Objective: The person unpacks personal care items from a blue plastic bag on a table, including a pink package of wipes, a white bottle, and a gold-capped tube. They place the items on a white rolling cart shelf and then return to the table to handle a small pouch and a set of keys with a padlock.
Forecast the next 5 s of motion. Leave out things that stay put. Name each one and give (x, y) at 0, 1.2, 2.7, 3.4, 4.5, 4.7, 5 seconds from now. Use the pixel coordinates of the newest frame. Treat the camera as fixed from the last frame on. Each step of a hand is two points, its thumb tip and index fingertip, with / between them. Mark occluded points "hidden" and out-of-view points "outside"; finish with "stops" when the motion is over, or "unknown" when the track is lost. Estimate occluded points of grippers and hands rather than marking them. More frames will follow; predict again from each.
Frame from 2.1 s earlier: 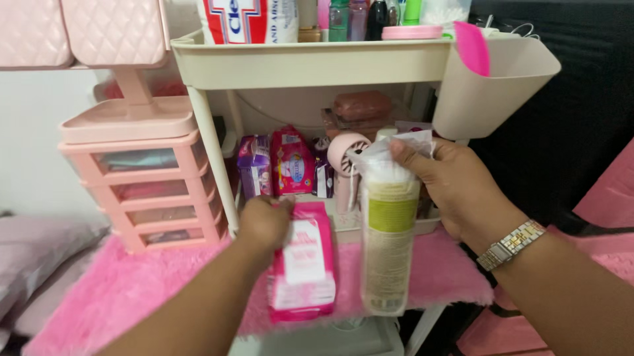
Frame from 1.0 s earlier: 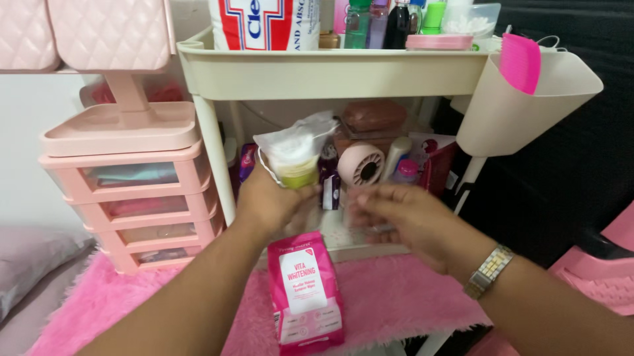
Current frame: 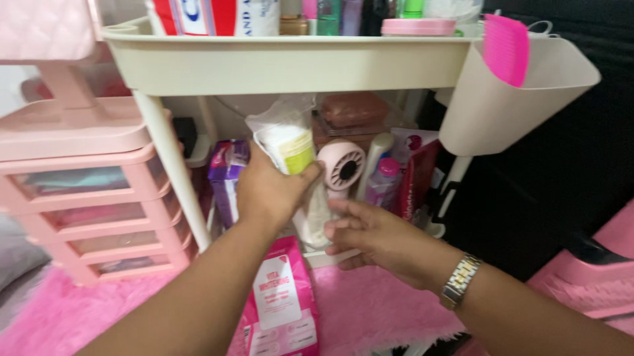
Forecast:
pink pack of wipes: (279, 300) (279, 300) (279, 300) (279, 300) (279, 300) (279, 300) (272, 324)
sleeve of cotton pads: (297, 173) (413, 184) (371, 184) (337, 149) (293, 145) (267, 157) (267, 157)
small dark purple packet: hidden (332, 193) (286, 185) (284, 146) (265, 145) stops
magenta sanitary pad pack: (283, 176) (283, 176) (301, 142) (312, 157) stops
left hand: (319, 167)/(269, 145) (314, 200)/(305, 199) (285, 193)/(273, 185) (296, 162)/(288, 155) (304, 175)/(286, 166) (282, 183)/(273, 181) (274, 261)/(266, 256)
right hand: (329, 235)/(329, 207) (385, 219)/(397, 217) (354, 219)/(365, 205) (343, 204)/(354, 187) (359, 238)/(354, 233) (332, 274)/(334, 289) (295, 305)/(298, 317)

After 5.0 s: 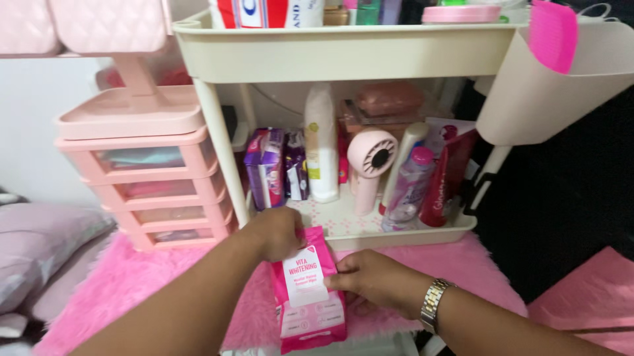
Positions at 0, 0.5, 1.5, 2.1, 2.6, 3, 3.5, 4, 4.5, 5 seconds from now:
pink pack of wipes: (307, 289) (308, 213) (351, 162) (337, 163) (297, 154) (297, 151) (297, 144) (305, 136) (309, 131) (316, 133)
sleeve of cotton pads: (321, 143) (321, 143) (321, 143) (321, 143) (321, 143) (316, 123) (325, 129) (324, 130) (335, 124) (346, 131)
left hand: (304, 241)/(296, 237) (299, 188)/(292, 203) (338, 172)/(332, 161) (339, 175)/(331, 168) (306, 170)/(286, 153) (307, 169)/(285, 160) (306, 166)/(283, 156) (306, 160)/(295, 151) (311, 136)/(303, 121) (317, 153)/(308, 135)
right hand: (324, 280)/(325, 292) (331, 217)/(321, 221) (390, 225)/(383, 235) (385, 234)/(373, 238) (343, 193)/(340, 178) (329, 173)/(351, 173) (322, 180)/(344, 173) (315, 187)/(321, 184) (325, 172)/(327, 172) (328, 171)/(330, 168)

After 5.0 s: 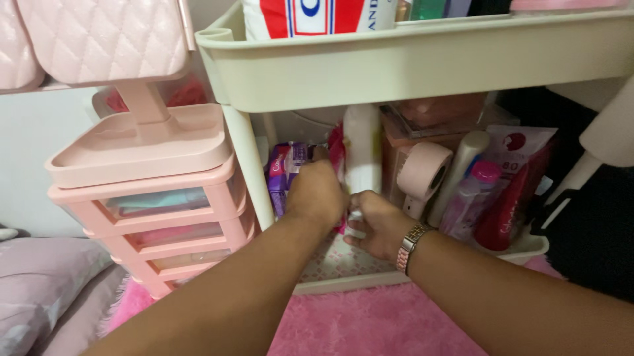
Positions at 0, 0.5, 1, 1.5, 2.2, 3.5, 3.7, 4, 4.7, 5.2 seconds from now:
pink pack of wipes: (338, 168) (337, 185) (371, 216) (438, 277) hidden hidden hidden hidden hidden hidden
sleeve of cotton pads: (363, 153) (376, 161) (376, 161) (376, 161) hidden hidden hidden hidden hidden hidden
left hand: (336, 188)/(321, 165) (326, 172)/(320, 147) (367, 172)/(353, 173) outside unknown
right hand: (349, 205)/(349, 200) (356, 204)/(360, 201) (375, 221)/(376, 223) outside unknown

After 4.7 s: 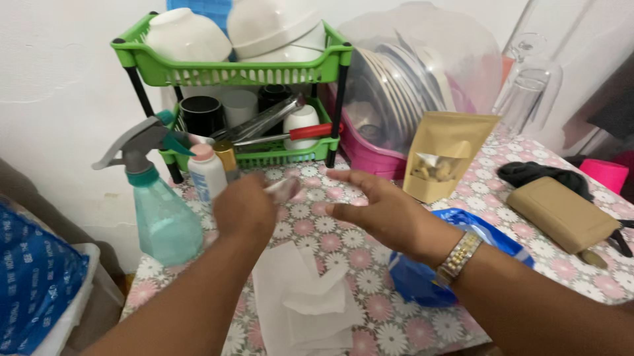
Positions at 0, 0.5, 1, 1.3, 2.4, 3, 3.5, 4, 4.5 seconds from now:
Dove tube with gold cap: (280, 190) (362, 155) (382, 148) (351, 150) hidden hidden hidden hidden hidden
white powder bottle with pink cap: (207, 175) (203, 160) (200, 149) (259, 212) outside hidden hidden hidden hidden
clear bottle with gold cap: (228, 161) hidden hidden hidden (219, 273) hidden hidden outside outside
left hand: (271, 187)/(268, 190) (256, 155)/(233, 133) (246, 162)/(246, 157) (269, 164)/(248, 150) unknown
right hand: (328, 213)/(330, 177) (364, 159)/(349, 168) (393, 142)/(378, 151) (359, 139)/(342, 146) (427, 330)/outside unknown

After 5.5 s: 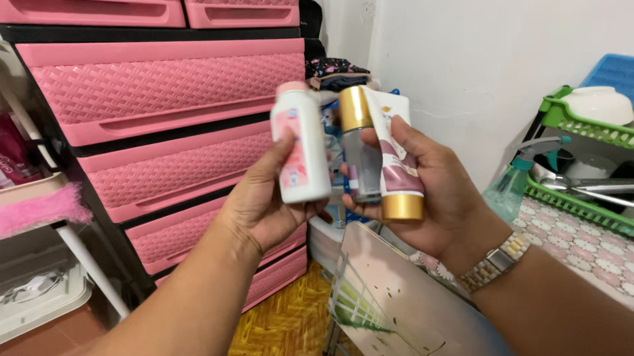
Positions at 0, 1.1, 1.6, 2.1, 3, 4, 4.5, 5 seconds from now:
Dove tube with gold cap: (396, 155) (385, 156) (385, 161) (399, 155) (394, 157) (397, 155) (524, 202) outside
white powder bottle with pink cap: (300, 144) (314, 139) (310, 145) (278, 135) (305, 150) (326, 167) (431, 168) outside
clear bottle with gold cap: (361, 145) (353, 148) (351, 153) (368, 145) (359, 145) (370, 117) (477, 187) outside
left hand: (284, 132)/(318, 139) (300, 132)/(331, 141) (299, 137)/(328, 144) (261, 125)/(292, 132) (259, 133)/(334, 159) (286, 151)/(343, 161) (400, 133)/(469, 168) outside
right hand: (401, 121)/(364, 140) (387, 120)/(352, 136) (382, 124)/(347, 140) (403, 121)/(366, 130) (399, 120)/(351, 130) (424, 121)/(378, 125) (559, 168)/(479, 177) outside

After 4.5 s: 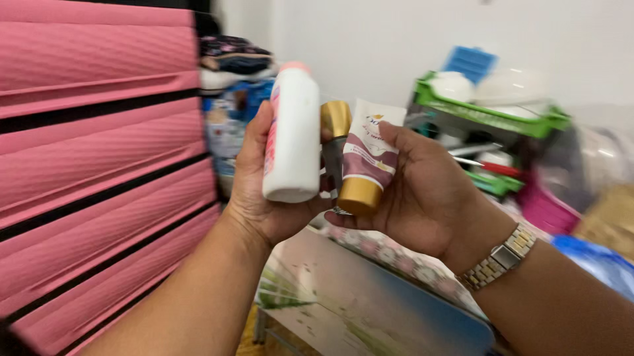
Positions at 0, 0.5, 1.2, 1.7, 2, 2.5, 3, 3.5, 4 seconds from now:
Dove tube with gold cap: (369, 156) outside hidden hidden hidden hidden hidden hidden hidden
white powder bottle with pink cap: (292, 133) (540, 221) hidden hidden hidden hidden hidden hidden outside
clear bottle with gold cap: (336, 148) (585, 266) hidden hidden hidden hidden hidden hidden hidden
left hand: (260, 102)/(324, 131) (517, 174)/(598, 215) unknown
right hand: (387, 125)/(338, 140) outside/(596, 242) unknown

